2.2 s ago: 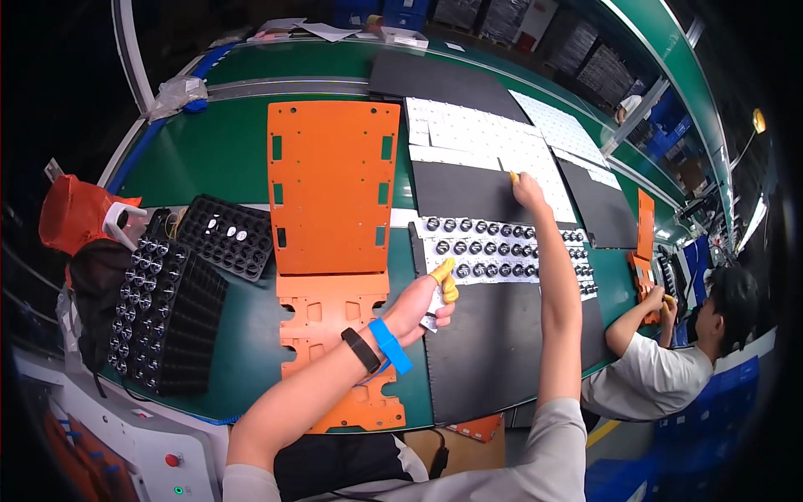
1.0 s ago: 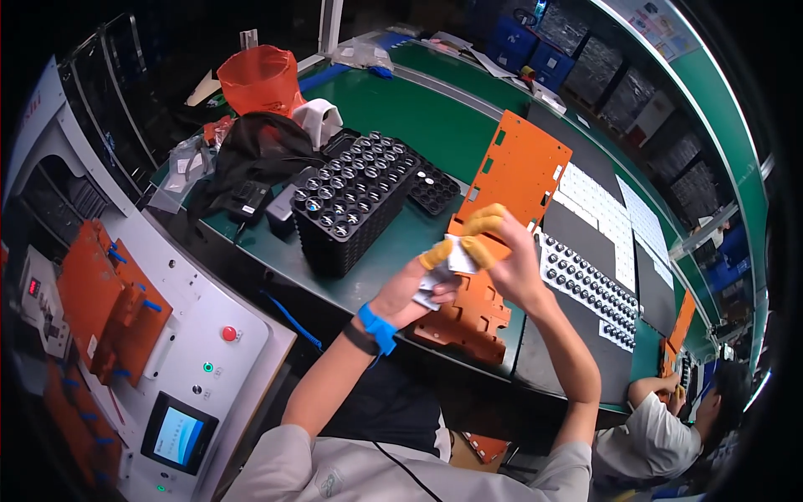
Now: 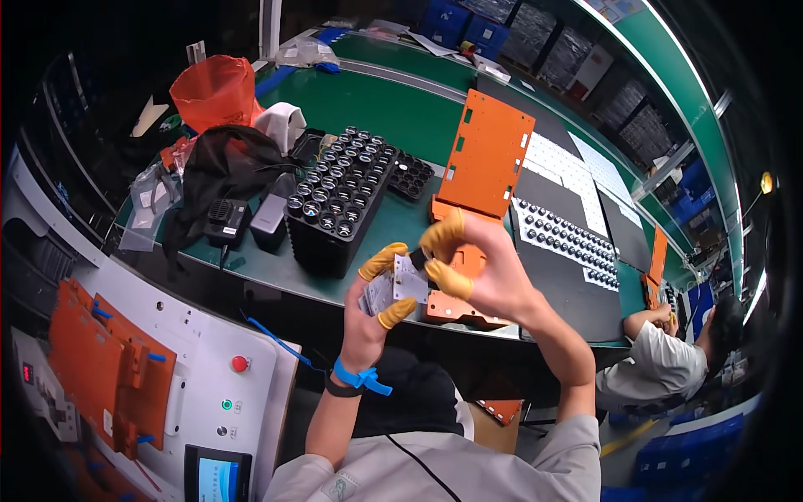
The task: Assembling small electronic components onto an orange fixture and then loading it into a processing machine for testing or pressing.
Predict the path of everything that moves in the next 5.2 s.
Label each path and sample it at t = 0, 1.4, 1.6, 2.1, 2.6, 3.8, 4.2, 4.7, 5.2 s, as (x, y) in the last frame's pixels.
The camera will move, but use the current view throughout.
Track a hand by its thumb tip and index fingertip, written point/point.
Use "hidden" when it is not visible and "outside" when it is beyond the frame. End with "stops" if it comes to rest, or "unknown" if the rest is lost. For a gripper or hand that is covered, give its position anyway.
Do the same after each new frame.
stack of white circuit boards: (379, 295) (446, 313) (460, 331) (436, 318) (416, 312) (401, 328) (420, 317) (427, 322) (424, 326)
white square circuit board: (409, 279) (476, 298) (479, 297) (494, 239) stops
white square circuit board: hidden hidden hidden hidden hidden (410, 298) (438, 303) (448, 310) (443, 313)
black round lens: (419, 259) (485, 288) (482, 289) hidden hidden hidden hidden hidden hidden
black round lens: hidden hidden hidden hidden hidden (417, 250) (450, 298) (458, 307) (451, 311)
left hand: (412, 300)/(396, 247) (458, 305)/(460, 274) (440, 287)/(477, 293) (422, 280)/(457, 285) (399, 275)/(432, 281) (393, 293)/(407, 273) (445, 309)/(443, 274) (463, 325)/(454, 284) (463, 331)/(450, 291)
right hand: (428, 265)/(427, 245) (483, 304)/(488, 274) (484, 292)/(489, 269) (498, 236)/(502, 246) (501, 242)/(513, 246) (424, 256)/(428, 240) (456, 307)/(450, 290) (460, 318)/(458, 293) (456, 320)/(456, 301)

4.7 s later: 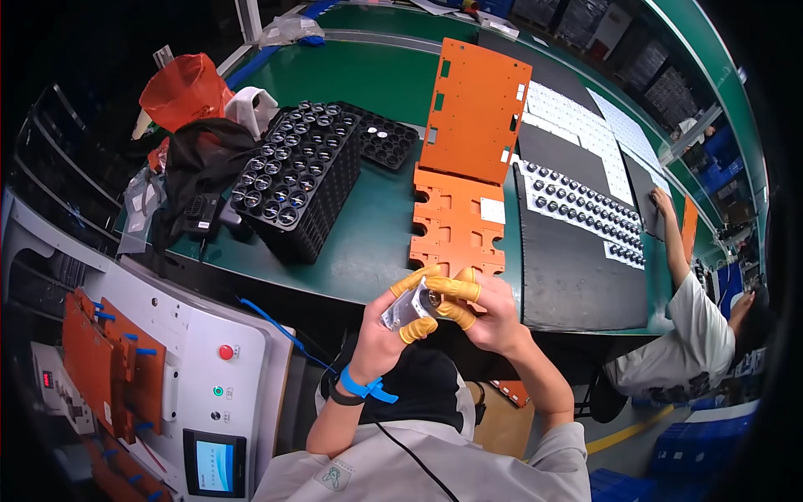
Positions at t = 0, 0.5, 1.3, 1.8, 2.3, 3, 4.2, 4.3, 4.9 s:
stack of white circuit boards: (394, 315) (392, 319) (426, 304) (412, 304) (358, 316) (346, 321) (413, 327) (415, 324) (415, 320)
white square circuit board: (418, 302) (415, 304) (506, 244) (491, 241) stops
white square circuit board: hidden hidden hidden hidden (364, 294) (358, 301) (440, 313) stops
black round lens: hidden hidden hidden hidden hidden (337, 129) (451, 319) (452, 315) (453, 311)
left hand: (434, 321)/(430, 270) (436, 327)/(427, 277) (447, 304)/(448, 262) (448, 302)/(442, 268) (355, 291)/(377, 256) (346, 312)/(365, 271) (452, 341)/(445, 287) (456, 338)/(447, 285) (456, 334)/(447, 290)
right hand: (435, 310)/(430, 282) (432, 313)/(430, 291) (508, 246)/(509, 245) (498, 242)/(503, 255) (395, 160)/(413, 155) (332, 137)/(357, 122) (455, 332)/(461, 301) (455, 330)/(462, 300) (460, 321)/(467, 295)

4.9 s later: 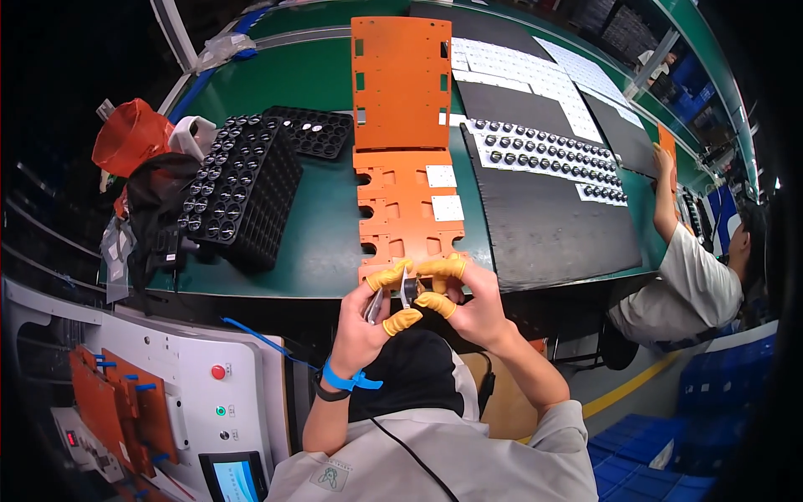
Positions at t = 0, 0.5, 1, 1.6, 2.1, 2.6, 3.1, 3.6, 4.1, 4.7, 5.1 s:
stack of white circuit boards: (374, 305) (418, 313) (373, 304) (323, 309) (294, 343) (297, 341) (319, 314) (334, 325) (344, 327) (373, 287) hidden
white square circuit board: (404, 289) (444, 281) (457, 244) stops
white square circuit board: hidden hidden hidden hidden (277, 326) (281, 314) (328, 302) (353, 296) (369, 296) (408, 273) (421, 232)
black round lens: hidden hidden hidden hidden hidden (258, 165) (350, 294) (372, 292) (380, 289) (414, 266) hidden
left hand: (418, 312)/(402, 268) (428, 307)/(438, 269) (414, 299)/(403, 256) (302, 285)/(337, 255) (272, 315)/(293, 283) (257, 302)/(309, 266) (339, 315)/(337, 263) (388, 310)/(346, 273) (394, 306)/(363, 271) (414, 278)/(400, 250) (399, 236)/(390, 220)
right hand: (422, 298)/(421, 269) (441, 293)/(443, 281) (465, 244)/(475, 262) (437, 207)/(466, 208) (264, 118)/(273, 97) (262, 179)/(256, 156) (356, 313)/(353, 282) (374, 299)/(377, 287) (384, 293)/(382, 282) (417, 289)/(426, 260) (424, 256)/(427, 228)

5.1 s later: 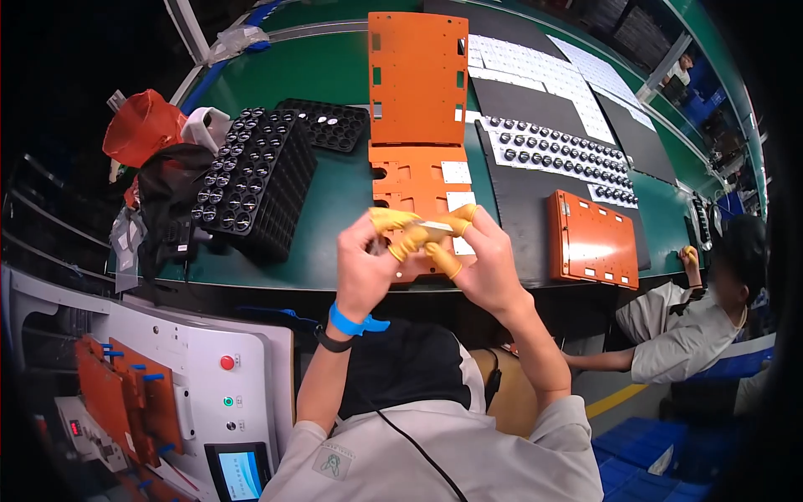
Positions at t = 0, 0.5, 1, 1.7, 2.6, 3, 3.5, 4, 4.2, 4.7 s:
white square circuit board: (435, 227) (378, 175) stops
orange hinged fixture: (595, 241) (595, 241) (595, 241) (581, 237) (214, 364) (244, 491) outside outside stops
left hand: (413, 230)/(405, 215) (358, 178)/(352, 177) (367, 174)/(357, 173) (448, 230)/(434, 219) (215, 440)/(220, 412) outside/(245, 496) outside outside stops
right hand: (437, 251)/(441, 224) (482, 274)/(488, 246) (601, 299)/(593, 285) (600, 269)/(597, 252) (351, 344)/(290, 324) (219, 436)/(202, 426) outside/(142, 501) outside outside outside

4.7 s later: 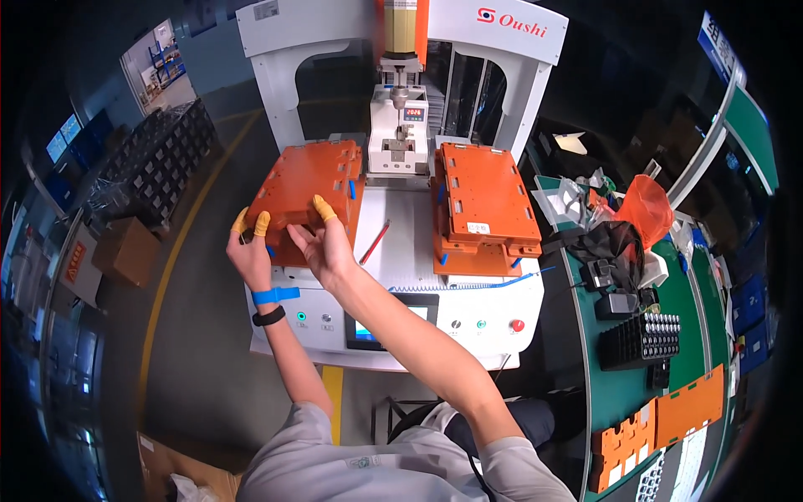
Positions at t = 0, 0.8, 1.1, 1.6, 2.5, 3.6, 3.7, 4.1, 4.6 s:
orange hinged fixture: (305, 191) (326, 190) (326, 190) (326, 190) (326, 190) hidden hidden hidden hidden
orange hinged fixture with white label: (487, 195) (487, 195) (487, 195) (482, 198) (484, 278) outside outside outside outside
left hand: (262, 212)/(248, 206) (248, 224)/(226, 223) (260, 247)/(237, 247) (326, 332)/(307, 319) (430, 282)/(453, 269) outside outside outside (547, 477)/(541, 482)
right hand: (317, 200)/(306, 198) (370, 256)/(334, 262) (451, 249)/(442, 228) (492, 234)/(487, 207) (501, 338)/(500, 296) outside outside outside outside

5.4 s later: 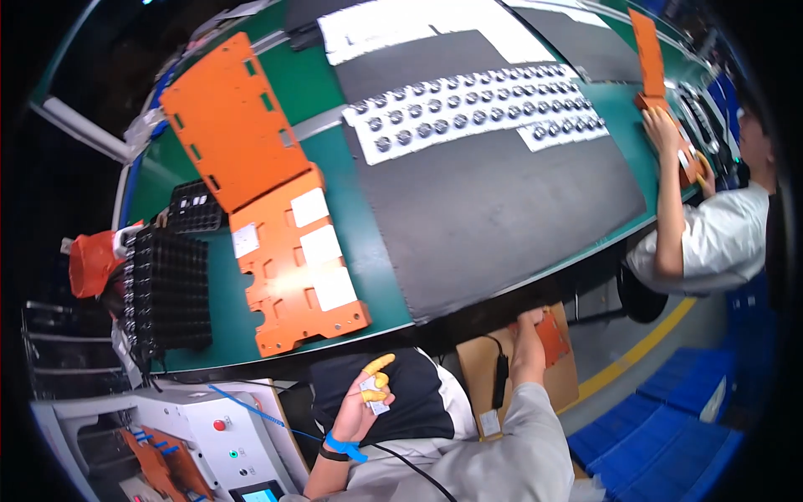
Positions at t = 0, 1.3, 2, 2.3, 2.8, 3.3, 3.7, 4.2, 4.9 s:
stack of white circuit boards: (375, 397) (321, 394) (294, 408) (228, 422) (178, 426) (205, 426) hidden hidden hidden
white square circuit board: hidden (327, 391) (299, 403) (234, 417) (179, 417) (212, 405) (233, 382) (252, 363) (267, 261)
black round lens: hidden hidden hidden (148, 361) (191, 406) (222, 401) (234, 379) hidden hidden
orange hinged fixture with white label: (550, 334) (489, 396) stops
left hand: (381, 393)/(386, 358) (313, 389)/(327, 369) (281, 403)/(295, 379) (229, 437)/(228, 387) (203, 442)/(161, 394) (238, 418)/(183, 393) (207, 385)/(230, 346) (251, 365)/(227, 348) (250, 269)/(247, 268)
right hand: (525, 302)/(539, 302) (168, 298)/(157, 285) (142, 333)/(147, 317) (151, 372)/(149, 352) (202, 411)/(178, 397) (238, 402)/(209, 393) (255, 387)/(226, 378) (273, 355)/(243, 345) (323, 331)/(307, 314)

